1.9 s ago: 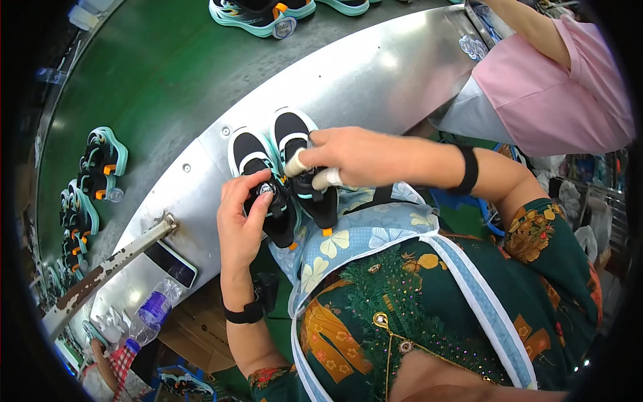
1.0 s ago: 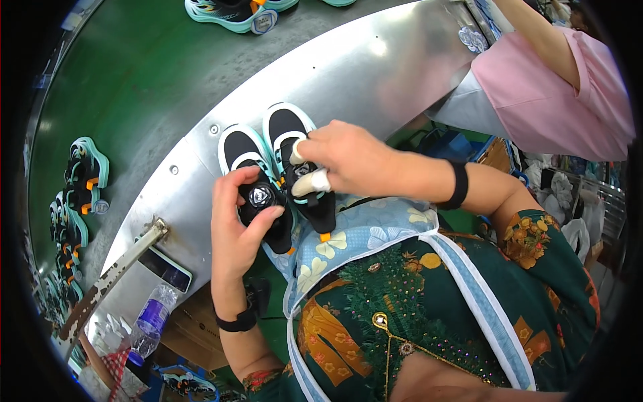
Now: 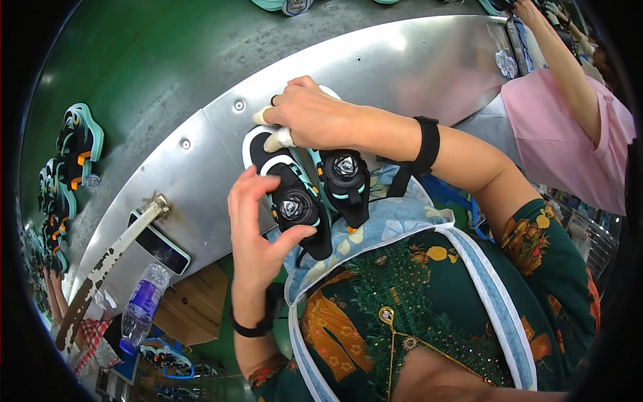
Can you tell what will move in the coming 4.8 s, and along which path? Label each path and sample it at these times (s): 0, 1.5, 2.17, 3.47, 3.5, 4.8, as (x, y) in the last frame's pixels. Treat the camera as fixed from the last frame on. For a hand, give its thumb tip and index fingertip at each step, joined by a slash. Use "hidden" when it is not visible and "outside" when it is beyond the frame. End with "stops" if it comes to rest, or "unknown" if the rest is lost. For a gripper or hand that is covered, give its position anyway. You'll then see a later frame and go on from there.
black and mint sneaker: (285, 191) (268, 187) (268, 187) (264, 186) (263, 187) (241, 146)
black and mint sneaker: (341, 168) (325, 155) (318, 158) (317, 161) (317, 161) (301, 158)
left hand: (310, 224)/(290, 193) (320, 188)/(341, 183) (315, 185)/(332, 185) (279, 210)/(296, 207) (279, 211)/(296, 208) (280, 188)/(257, 140)
right hand: (271, 146)/(266, 124) (334, 179)/(320, 155) (338, 178)/(313, 163) (280, 210)/(267, 198) (280, 212)/(265, 201) (299, 48)/(273, 22)

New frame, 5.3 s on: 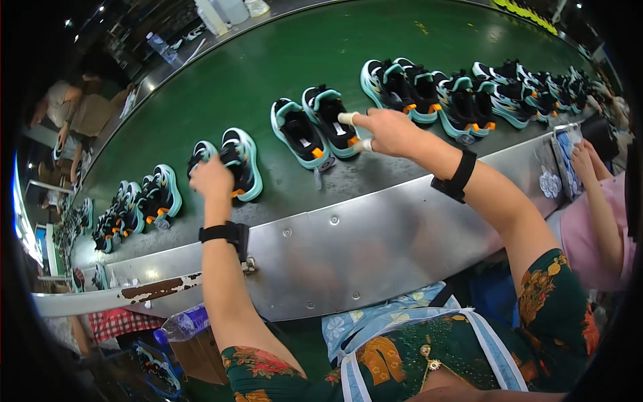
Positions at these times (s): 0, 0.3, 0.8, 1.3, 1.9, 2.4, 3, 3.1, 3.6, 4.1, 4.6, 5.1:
black and mint sneaker: (204, 164) (204, 192) stops
black and mint sneaker: (239, 163) (239, 187) stops
black and mint sneaker: (299, 133) (293, 129) (333, 264) (333, 264) (333, 264) (333, 264) (333, 264) (331, 266) (341, 263) (358, 286) (362, 282) (364, 279)
black and mint sneaker: (332, 121) (341, 127) (392, 275) (395, 268) (399, 268) (396, 273) (400, 279) (400, 279) (400, 279) (403, 270) (410, 272) (414, 269)
left hand: (223, 164)/(218, 151) (318, 160)/(316, 149) (367, 324)/(375, 294) (385, 308)/(374, 289) (389, 282)/(387, 290) (386, 282)/(393, 290) (308, 274)/(301, 266) (309, 265)/(304, 261) (348, 284)/(337, 283) (356, 289)/(355, 281) (369, 287)/(367, 273) (366, 291)/(364, 273)
right hand: (366, 143)/(348, 117) (360, 158)/(356, 142) (414, 324)/(393, 311) (431, 290)/(417, 279) (415, 268)/(392, 261) (410, 278)/(380, 268) (351, 264)/(320, 250) (346, 269)/(319, 263) (354, 270)/(337, 251) (415, 275)/(408, 258) (409, 286)/(411, 266) (410, 275)/(415, 258)

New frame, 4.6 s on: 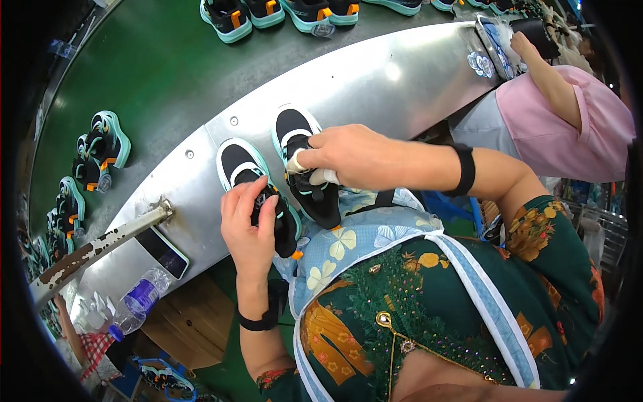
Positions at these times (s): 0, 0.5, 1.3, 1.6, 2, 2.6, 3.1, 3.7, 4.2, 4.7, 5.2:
black and mint sneaker: (258, 197) (262, 194) (253, 187) (253, 187) (253, 187) (253, 187) (253, 187) (273, 205) (273, 206) (274, 211) (263, 197)
left hand: (269, 200)/(260, 184) (267, 206)/(257, 185) (306, 208)/(318, 200) (304, 187)/(321, 184) (304, 186)/(321, 187) (303, 185)/(321, 184) (275, 206)/(275, 196) (291, 222)/(287, 192) (291, 224)/(286, 197) (284, 230)/(283, 197) (295, 222)/(249, 193)
right hand: (312, 185)/(306, 162) (309, 173)/(309, 150) (316, 146)/(309, 132) (311, 184)/(299, 169) (322, 172)/(298, 158) (331, 178)/(302, 162) (301, 164)/(283, 133) (247, 179)/(231, 156) (244, 188)/(226, 170) (246, 186)/(228, 172) (274, 225)/(256, 206)

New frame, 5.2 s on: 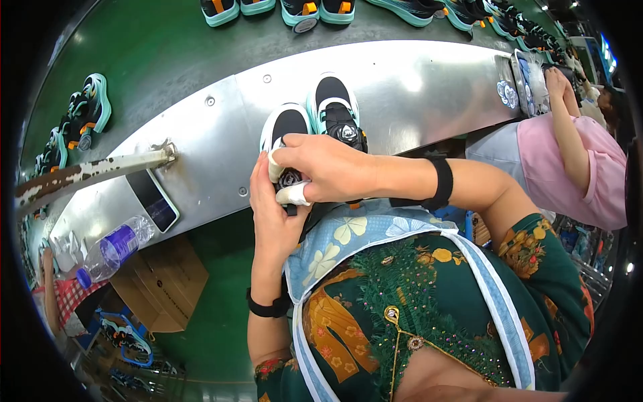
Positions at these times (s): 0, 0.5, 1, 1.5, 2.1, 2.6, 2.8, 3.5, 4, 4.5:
black and mint sneaker: (287, 164) (288, 169) (286, 158) (119, 59) (123, 69) stops
black and mint sneaker: (340, 131) (340, 131) (332, 139) (148, 32) stops
black and mint sneaker: (219, 10) (219, 10) (219, 10) (219, 10) (238, 46) (276, 126) (276, 126) (291, 124) (317, 154) (322, 156)
black and mint sneaker: (257, 5) (257, 5) (257, 5) (257, 5) (272, 15) (355, 144) (355, 144) (355, 144) (365, 141) (366, 141)
black and mint sneaker: (299, 11) (299, 11) (299, 11) outside outside stops
black and mint sneaker: (337, 10) (337, 10) (337, 10) outside outside stops
left hand: (311, 200)/(269, 158) (311, 192)/(271, 153) (337, 221)/(335, 190) (144, 68)/(134, 68) (247, 89)/(239, 83) (297, 191)/(300, 178) (246, 163)/(236, 156) (280, 146)/(287, 151) (310, 187)/(310, 177) (325, 171)/(324, 167)
right hand: (292, 197)/(277, 172) (302, 192)/(285, 176) (355, 156)/(322, 125) (338, 1)/outside (286, 60)/(277, 45) (390, 106)/(376, 97) (323, 89)/(292, 59) (301, 136)/(289, 121) (366, 160)/(356, 141) (378, 157)/(370, 142)

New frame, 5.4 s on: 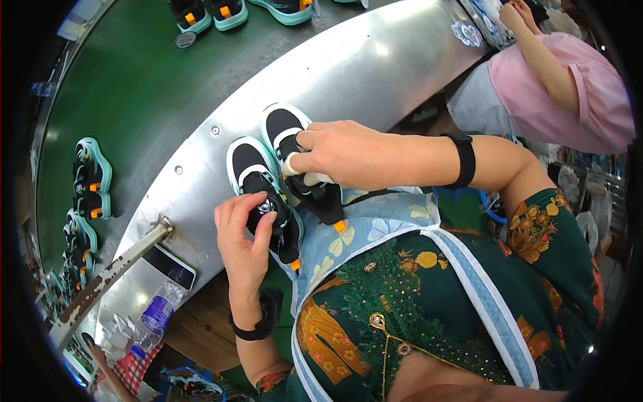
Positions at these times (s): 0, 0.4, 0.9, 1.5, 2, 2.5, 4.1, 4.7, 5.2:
black and mint sneaker: (265, 202) (270, 202) (272, 198) (268, 190) (268, 190) (281, 206) (275, 201) stops
left hand: (273, 218)/(263, 200) (277, 217)/(275, 189) (277, 212)/(276, 184) (306, 185)/(324, 185) (305, 182)/(323, 185) (299, 214)/(285, 192) (302, 243)/(256, 192) (302, 214)/(256, 185) (302, 214)/(253, 190)
right hand: (312, 179)/(308, 164) (315, 184)/(306, 169) (315, 177)/(300, 157) (323, 184)/(305, 172) (334, 166)/(306, 164) (260, 170)/(237, 151) (264, 172)/(245, 161) (294, 213)/(267, 199) (303, 199)/(266, 206)

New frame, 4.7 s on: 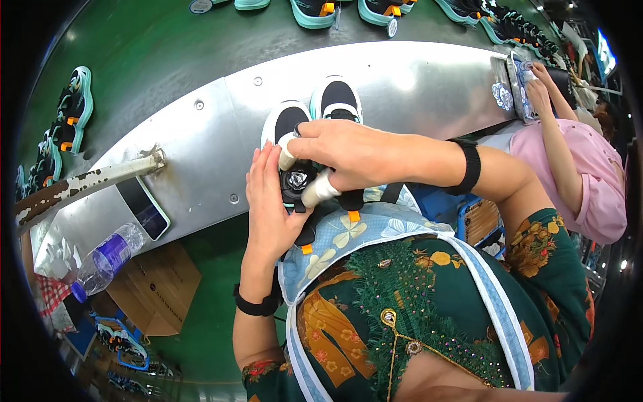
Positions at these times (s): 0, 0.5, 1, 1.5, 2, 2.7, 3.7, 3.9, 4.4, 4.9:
black and mint sneaker: (292, 175) (289, 174) (278, 121) (109, 67) (116, 71) stops
black and mint sneaker: (342, 144) (342, 144) (338, 127) (124, 29) (140, 31) stops
black and mint sneaker: outside outside outside outside outside (268, 85) (256, 102) (256, 102) (281, 109) (284, 119)
black and mint sneaker: (252, 4) (252, 4) (252, 4) (252, 4) (293, 10) (341, 110) (330, 122) (338, 129) stops
black and mint sneaker: (313, 12) (313, 12) outside outside stops
left hand: (312, 196)/(277, 148) (313, 196)/(274, 151) (315, 194)/(305, 174) (128, 52)/(122, 53) (153, 9)/outside (262, 144)/(255, 138) (305, 139)/(305, 144) (242, 119)/(231, 108) (285, 147)/(275, 142) (306, 163)/(296, 149)
right hand: (313, 190)/(290, 165) (327, 178)/(288, 171) (314, 11)/(311, 4) outside (289, 65)/(277, 51) (367, 177)/(345, 161) (339, 120)/(312, 105) (285, 100)/(248, 75) (297, 119)/(267, 108) (316, 113)/(290, 91)

